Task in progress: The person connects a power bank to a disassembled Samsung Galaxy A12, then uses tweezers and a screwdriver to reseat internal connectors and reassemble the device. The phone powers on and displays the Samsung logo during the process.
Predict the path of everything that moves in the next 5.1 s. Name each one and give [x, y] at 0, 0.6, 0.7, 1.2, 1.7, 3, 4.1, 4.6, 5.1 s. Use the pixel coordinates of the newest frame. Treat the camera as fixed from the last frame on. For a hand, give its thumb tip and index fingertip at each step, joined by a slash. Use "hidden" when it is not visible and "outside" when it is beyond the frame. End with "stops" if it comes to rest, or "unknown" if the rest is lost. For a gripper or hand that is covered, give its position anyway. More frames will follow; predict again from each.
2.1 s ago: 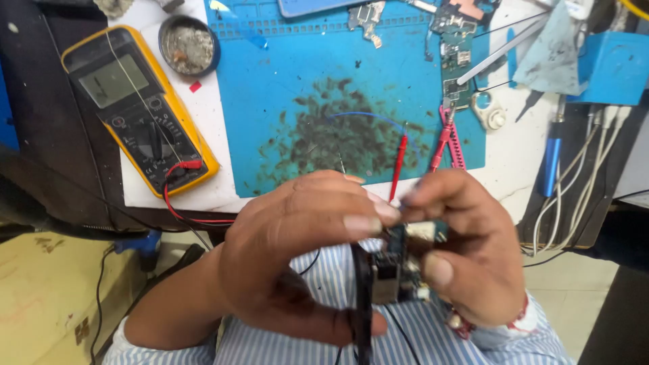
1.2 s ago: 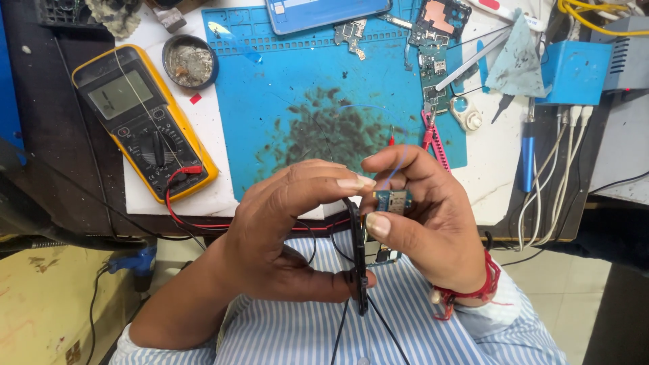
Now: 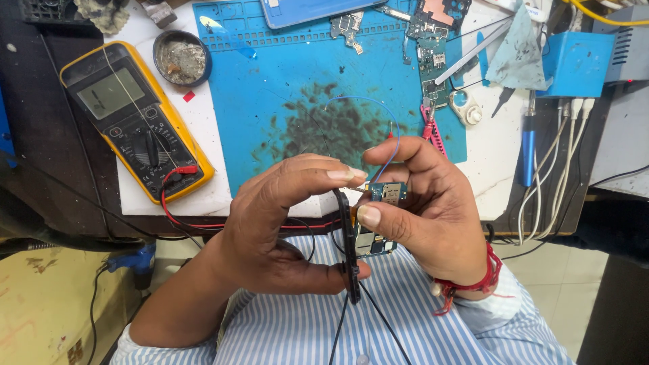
disassembled black smartphone: [348, 244] [347, 245] [347, 245] [354, 238] [329, 206] [330, 203] [334, 206] [336, 214] [334, 216]
phone motherboard with silver shields: [380, 219] [380, 219] [380, 220] [383, 212] [362, 195] [366, 199] stops
left hand: [361, 271]/[344, 175] [360, 274]/[343, 178] [360, 274]/[343, 178] [369, 263]/[346, 173] [352, 238]/[325, 157] [356, 224]/[340, 155] [358, 226]/[344, 160] [365, 233]/[351, 167] [362, 235]/[345, 169]
right hand: [368, 212]/[374, 156] [367, 211]/[373, 154] [367, 210]/[373, 153] [369, 206]/[374, 149] [354, 188]/[350, 139] [357, 192]/[357, 138] [359, 188]/[357, 136] [359, 189]/[358, 138] [352, 189]/[349, 139]

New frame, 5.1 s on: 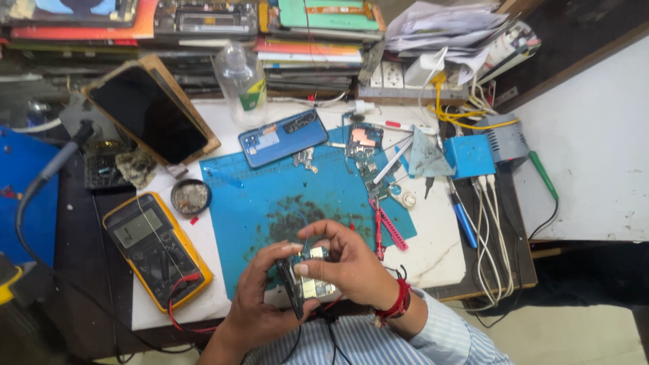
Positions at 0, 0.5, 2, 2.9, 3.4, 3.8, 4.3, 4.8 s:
disassembled black smartphone: [291, 286] [290, 285] [317, 245] [343, 236] [342, 247] [328, 258] [271, 223] [258, 226]
off-white charging cable: hidden hidden [288, 317] [288, 317] [288, 317] [288, 317] [288, 317] [307, 267]
left hand: [317, 304]/[290, 247] [310, 300]/[284, 248] [270, 222]/[297, 215] [298, 236]/[305, 221] [311, 275]/[324, 250] [329, 298]/[337, 280] [297, 257]/[306, 249] [290, 250]/[296, 249]
right hand: [302, 266]/[297, 235] [299, 261]/[297, 233] [339, 206]/[330, 181] [385, 212]/[383, 189] [371, 213]/[366, 186] [322, 232]/[321, 199] [321, 230]/[322, 207] [302, 268]/[308, 254]

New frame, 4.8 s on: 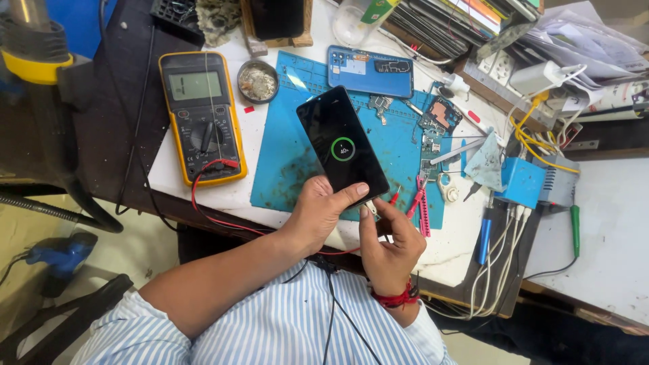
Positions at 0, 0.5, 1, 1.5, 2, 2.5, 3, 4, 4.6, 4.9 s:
disassembled black smartphone: [342, 148] [346, 151] [354, 158] [365, 178] [362, 182] [347, 190] [343, 189] [345, 190] [342, 192] [338, 193]
phone motherboard with silver shields: hidden hidden hidden hidden [332, 172] [320, 179] [318, 178] hidden hidden hidden
off-white charging cable: [374, 213] [377, 215] [375, 250] stops
left hand: [364, 188]/[368, 189] [368, 192]/[365, 199] [371, 204]/[377, 197] [367, 220]/[373, 182] [299, 160]/[335, 166] [310, 180]/[321, 176] [319, 207]/[308, 169] [336, 211]/[332, 160] [331, 217]/[336, 169] [328, 218]/[336, 171]
right hand: [364, 211]/[377, 200] [368, 210]/[379, 207] [380, 199]/[385, 177] [392, 196]/[399, 181] [379, 203]/[377, 192] [351, 223]/[359, 204] [345, 173]/[330, 141] [355, 175]/[354, 157] [361, 186]/[359, 177] [384, 185]/[363, 171]

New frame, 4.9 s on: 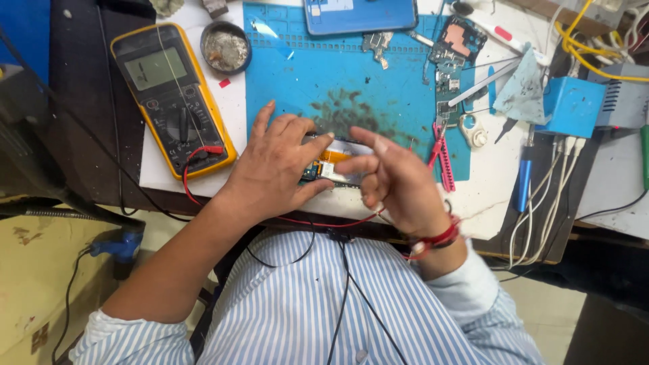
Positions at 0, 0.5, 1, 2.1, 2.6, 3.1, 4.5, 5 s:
disassembled black smartphone: [333, 162] [343, 182] [348, 155] [329, 127] [321, 125] [313, 118] stops
metal tweezers: [483, 83] [483, 83] [483, 83] [483, 83] [483, 83] [483, 83] [506, 106] [463, 177]
stained light blue cloth: [522, 92] [522, 92] [522, 92] [522, 92] [522, 92] [522, 92] [494, 105] [405, 107]
left hand: [326, 191]/[326, 139] [335, 210]/[340, 157] [345, 177]/[361, 141] [300, 147]/[306, 96] [348, 186]/[350, 154] [338, 185]/[344, 153] [337, 184]/[338, 167] [330, 180]/[340, 166]
right hand: [379, 148]/[356, 135] [347, 201]/[375, 152] [356, 168]/[379, 119] [333, 174]/[379, 125] [398, 168]/[410, 150] [357, 209]/[364, 216] [492, 116]/[521, 89] [427, 147]/[440, 147]

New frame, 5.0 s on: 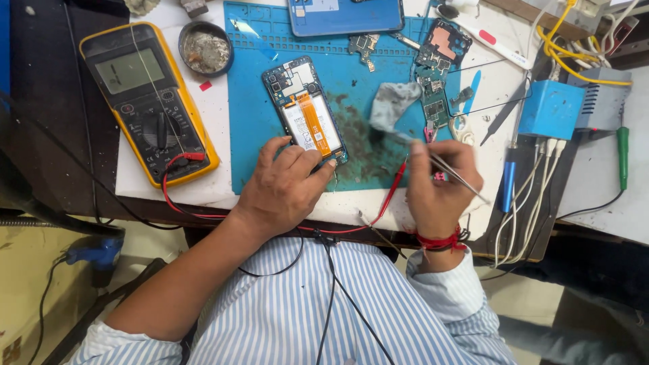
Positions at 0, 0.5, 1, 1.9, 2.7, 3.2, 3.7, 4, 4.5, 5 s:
metal tweezers: [449, 170] [422, 199] [465, 189] [404, 166] stops
stained light blue cloth: [393, 104] [386, 120] [394, 120] [392, 92] stops
left hand: [322, 177]/[332, 163] [342, 180]/[343, 151] [382, 122]/[387, 62] [329, 182]/[336, 164] [325, 180]/[334, 162] [324, 179]/[335, 158] [326, 180]/[335, 159] [326, 181]/[331, 162] [328, 180]/[336, 159] [328, 178]/[337, 158]
right hand: [414, 143]/[427, 143] [383, 173]/[395, 156] [441, 175]/[443, 160] [372, 165]/[375, 154] stops

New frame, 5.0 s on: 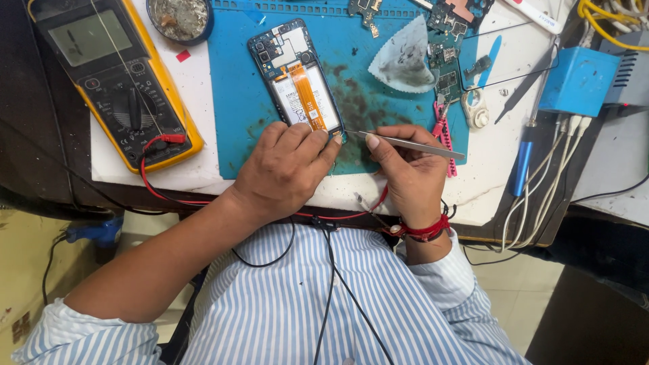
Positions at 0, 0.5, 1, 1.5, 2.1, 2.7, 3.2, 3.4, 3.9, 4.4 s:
metal tweezers: [409, 144] [411, 147] [409, 134] [372, 93] [373, 92] [368, 109] [377, 152] [379, 162] [382, 179] [353, 44]
right hand: [372, 142]/[380, 131] [373, 142]/[381, 133] [371, 120]/[380, 109] [339, 82]/[343, 71] [341, 81]/[344, 71] [340, 92]/[344, 81] [352, 134]/[356, 125] [355, 146]/[359, 137] [357, 160]/[362, 154] [328, 60]/[347, 71]

